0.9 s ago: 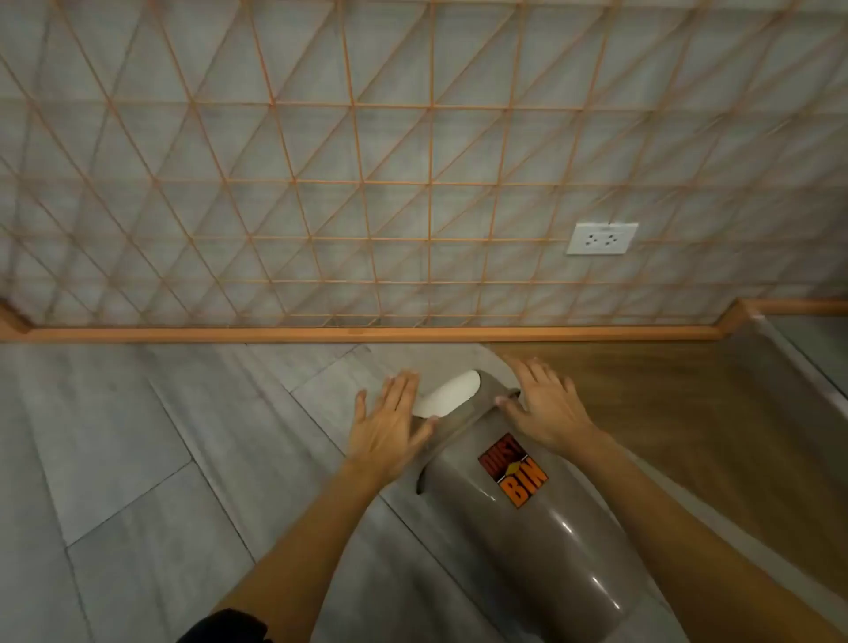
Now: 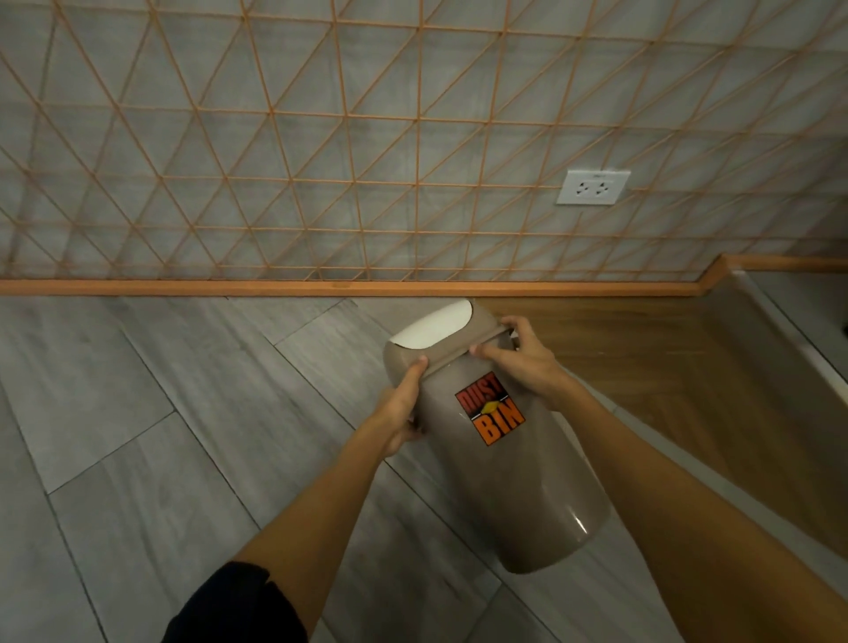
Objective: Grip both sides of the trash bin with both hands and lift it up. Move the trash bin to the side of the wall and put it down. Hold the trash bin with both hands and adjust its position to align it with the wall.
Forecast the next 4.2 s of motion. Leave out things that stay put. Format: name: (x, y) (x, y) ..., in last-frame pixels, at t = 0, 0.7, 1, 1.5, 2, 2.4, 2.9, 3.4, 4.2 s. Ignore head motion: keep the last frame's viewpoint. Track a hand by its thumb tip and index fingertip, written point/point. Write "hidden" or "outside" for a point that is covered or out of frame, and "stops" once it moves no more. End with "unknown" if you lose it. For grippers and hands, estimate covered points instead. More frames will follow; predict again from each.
brown dust bin with white swing lid: (493, 431) (463, 379) (459, 388) (455, 391) (459, 376) (456, 344) (454, 299) (453, 275) (451, 267)
left hand: (430, 355)/(423, 383) (448, 353)/(395, 296) (446, 390)/(393, 319) (432, 419)/(386, 347) (453, 425)/(376, 355) (456, 392)/(379, 330) (448, 321)/(388, 274) (450, 283)/(394, 241) (451, 273)/(396, 231)
right hand: (473, 348)/(498, 323) (516, 361)/(544, 353) (511, 403)/(542, 396) (504, 423)/(534, 413) (457, 435)/(543, 367) (453, 392)/(539, 342) (456, 319)/(528, 278) (455, 281)/(521, 244) (454, 270)/(517, 233)

